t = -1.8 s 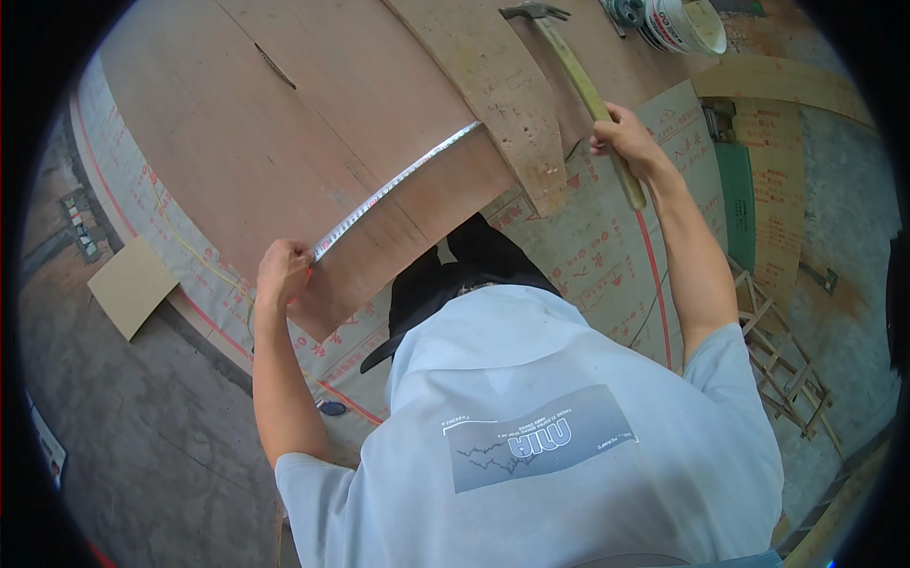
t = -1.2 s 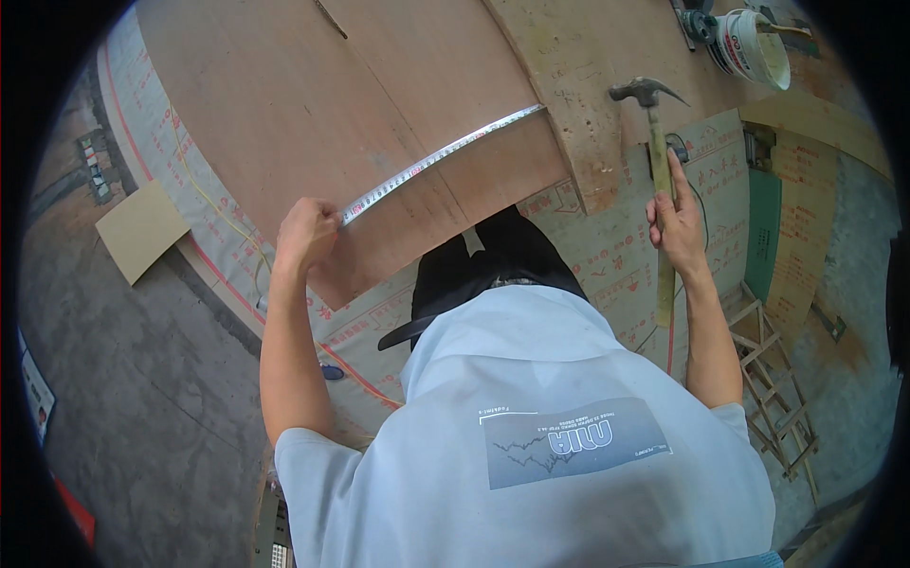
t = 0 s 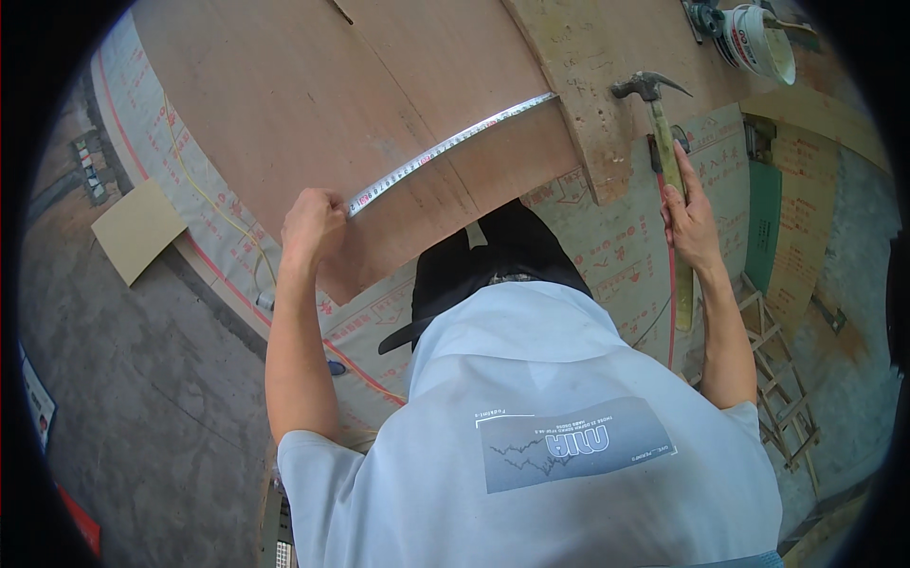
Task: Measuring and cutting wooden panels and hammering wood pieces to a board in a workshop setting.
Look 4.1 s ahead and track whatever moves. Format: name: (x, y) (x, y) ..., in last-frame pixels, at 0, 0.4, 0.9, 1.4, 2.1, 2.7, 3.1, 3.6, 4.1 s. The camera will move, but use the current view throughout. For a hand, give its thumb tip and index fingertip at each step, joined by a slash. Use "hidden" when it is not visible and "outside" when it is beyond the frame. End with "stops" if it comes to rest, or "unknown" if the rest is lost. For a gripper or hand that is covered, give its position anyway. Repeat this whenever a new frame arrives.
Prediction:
claw hammer with yellow-green handle: (671, 177) (667, 180) (667, 174) (653, 146) (646, 128) (649, 156) outside outside hidden
orange tape measure: (330, 220) (332, 216) (328, 232) (557, 196) (554, 203) (623, 203) (404, 85) (164, 23) outside
left hand: (339, 211)/(340, 215) (338, 208)/(340, 211) (357, 205)/(342, 209) (583, 200)/(594, 148) (577, 201)/(590, 149) (661, 212)/(630, 125) (471, 44)/(446, 47) (174, 3)/(171, 14) unknown
right hand: (669, 188)/(675, 148) (667, 184)/(673, 140) (664, 177)/(671, 131) (654, 175)/(659, 132) (645, 169)/(651, 134) (638, 181)/(627, 160) outside outside unknown

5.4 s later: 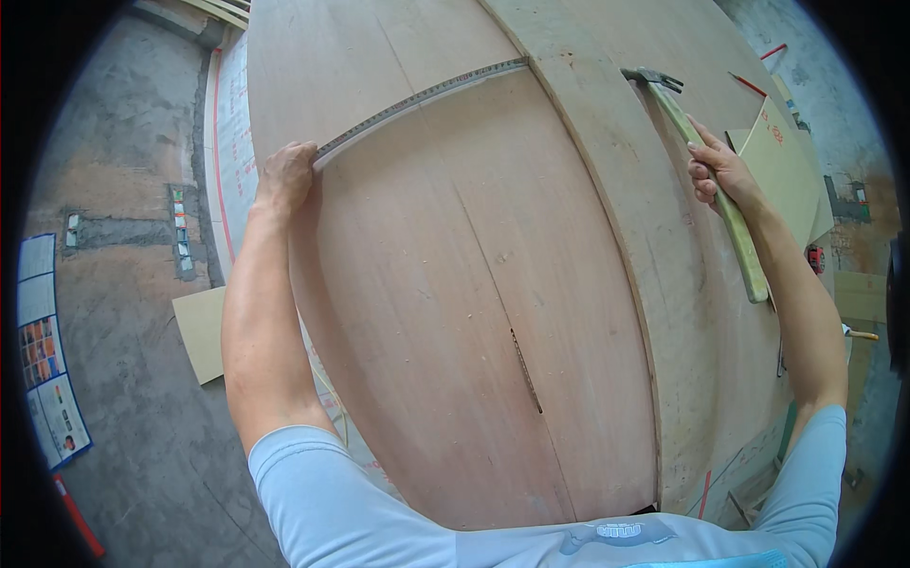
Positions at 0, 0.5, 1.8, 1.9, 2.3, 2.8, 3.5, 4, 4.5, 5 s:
claw hammer with yellow-green handle: (711, 173) (709, 154) (675, 149) (678, 149) (678, 123) (653, 126) (738, 392) (751, 388) stops
orange tape measure: (296, 169) (297, 168) (411, 140) (502, 148) (582, 178) (581, 176) (624, 175) (766, 361) (770, 372) (770, 372)
plywood panel with red B1 print: (782, 177) (782, 177) (782, 177) (782, 177) (782, 177) (782, 177) (782, 177) (782, 177) (776, 195) (822, 223)
left hand: (300, 156)/(310, 157) (302, 156)/(309, 157) (447, 146)/(434, 90) (538, 155)/(532, 100) (621, 176)/(608, 142) (620, 174)/(609, 144) (647, 189)/(648, 158) (751, 387)/(765, 382) (702, 225)/(679, 221) (794, 220)/(787, 213)
right hand: (692, 143)/(684, 119) (695, 149)/(696, 101) (681, 165)/(654, 112) (681, 164)/(653, 111) (672, 145)/(664, 86) (649, 148)/(637, 93) (731, 417)/(740, 386) (787, 389)/(790, 387) (771, 327)/(772, 316) (785, 310)/(783, 301)

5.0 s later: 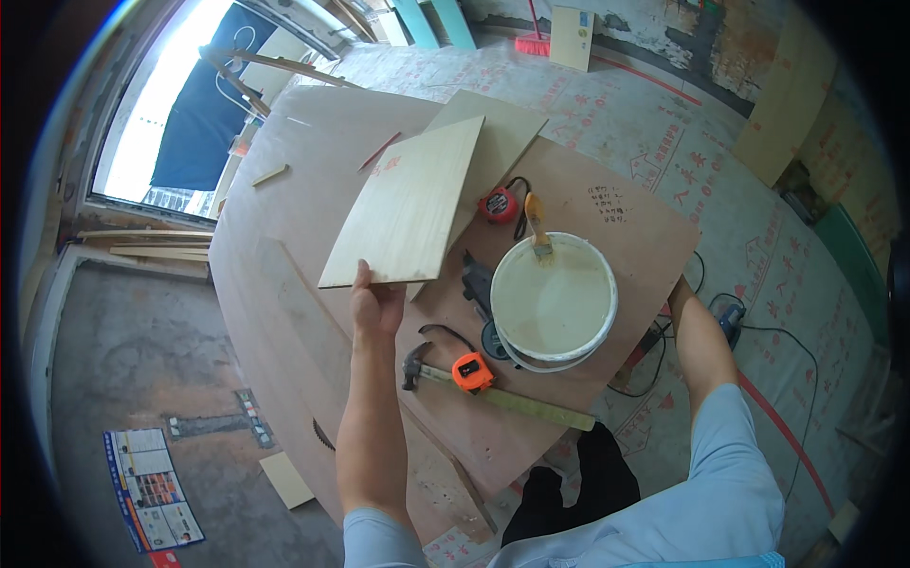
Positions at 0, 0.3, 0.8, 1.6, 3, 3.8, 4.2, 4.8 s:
orange tape measure: (472, 373) (472, 373) (472, 373) (472, 373) (472, 373) (472, 373) (476, 341) (488, 402)
plywood panel with red B1 print: (405, 210) (349, 255) (425, 498) (432, 530) (425, 514) (404, 543) (375, 547) (378, 500)
left hand: (362, 263)/(374, 254) (354, 355)/(363, 332) (459, 567)/(465, 548) outside/(435, 556) (421, 542)/(436, 530) outside/(407, 561) outside/(401, 564) (401, 555)/(415, 538)
right hand: (647, 239)/(643, 230) (662, 244)/(657, 236) outside/(509, 547) (507, 548)/(507, 535) (519, 534)/(525, 520) (473, 389)/(477, 342) (461, 351)/(465, 325) (498, 395)/(481, 386)

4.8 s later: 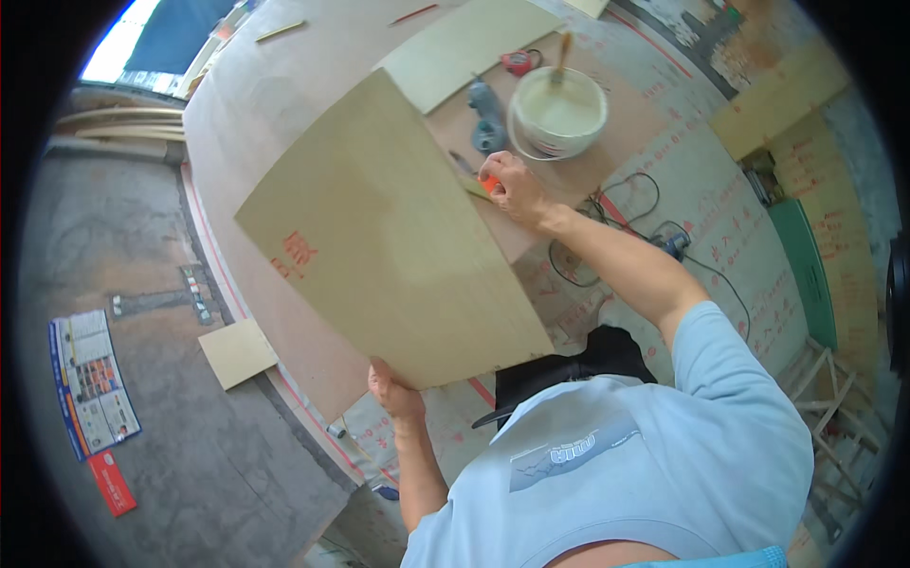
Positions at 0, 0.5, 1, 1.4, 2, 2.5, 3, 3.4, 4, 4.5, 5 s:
orange tape measure: (492, 183) (762, 256) (821, 200) (790, 150) (756, 63) (683, 17) (638, 7) (640, 9) (640, 13) (631, 6) (628, 5)
plywood panel with red B1 print: (387, 241) (585, 163) (738, 213) (722, 140) (655, 52) (619, 39) (615, 48) (613, 48) (609, 48) (607, 49) (616, 52)
left hand: (373, 360)/(389, 342) (603, 274)/(595, 286) (758, 199)/(742, 200) (719, 105)/(712, 112) (644, 13)/(644, 21) (609, 19)/(611, 28) (611, 46)/(615, 54) unknown
right hand: (496, 188)/(482, 178) (767, 259)/(747, 247) (809, 198)/(812, 190) (783, 156)/(787, 144) (754, 69)/(751, 62) (680, 21)/(681, 24) (636, 9)/(640, 12) (638, 9)/(642, 11) (638, 14)/(642, 15) (625, 7)/(631, 5) outside/(624, 2)

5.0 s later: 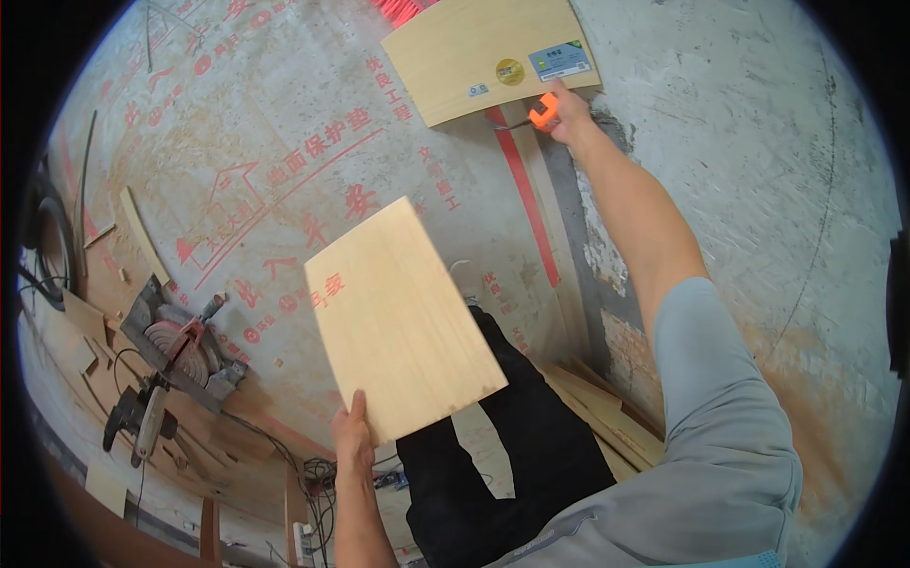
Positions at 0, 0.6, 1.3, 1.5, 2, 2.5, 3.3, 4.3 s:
orange tape measure: (545, 112) (668, 105) (604, 497) (531, 542) outside outside outside outside
plywood panel with red B1 print: (400, 321) (535, 183) (521, 204) stops
plywood panel with stickers: (488, 54) (588, 36) outside outside outside outside outside outside
left hand: (357, 390)/(365, 391) (580, 249)/(585, 254) outside/(433, 564) outside outside outside outside outside
right hand: (549, 78)/(544, 86) (661, 64)/(656, 71) (564, 479)/(556, 472) (485, 533)/(491, 522) outside outside outside outside

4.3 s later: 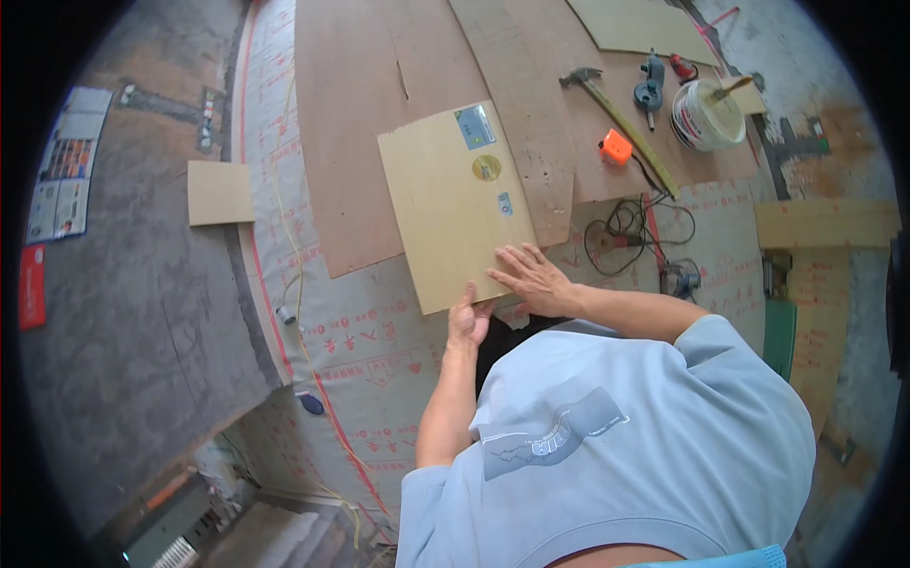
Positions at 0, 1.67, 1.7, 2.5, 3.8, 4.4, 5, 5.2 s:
plywood panel with stickers: (458, 206) (447, 141) (447, 139) (422, 69) outside (520, 19) (509, 35) (509, 35)
narrow plywood offcut strip: hidden hidden hidden (381, 73) (297, 92) hidden hidden hidden
plain pale plywood panel: (643, 26) (643, 26) (643, 26) (643, 26) (643, 26) (643, 26) (643, 19) outside
left hand: (466, 283)/(471, 272) (419, 237)/(401, 184) (418, 232)/(399, 180) (390, 142)/(373, 97) (304, 135)/(281, 133) (321, 229)/(323, 229) (312, 349)/(313, 347) (272, 347)/(268, 343)
right hand: (520, 297)/(495, 271) (501, 203)/(489, 167) (500, 198)/(487, 162) (470, 108)/(458, 77) (411, 10)/outside (554, 23)/(556, 24) (606, 35)/(606, 51) (611, 1)/(608, 6)

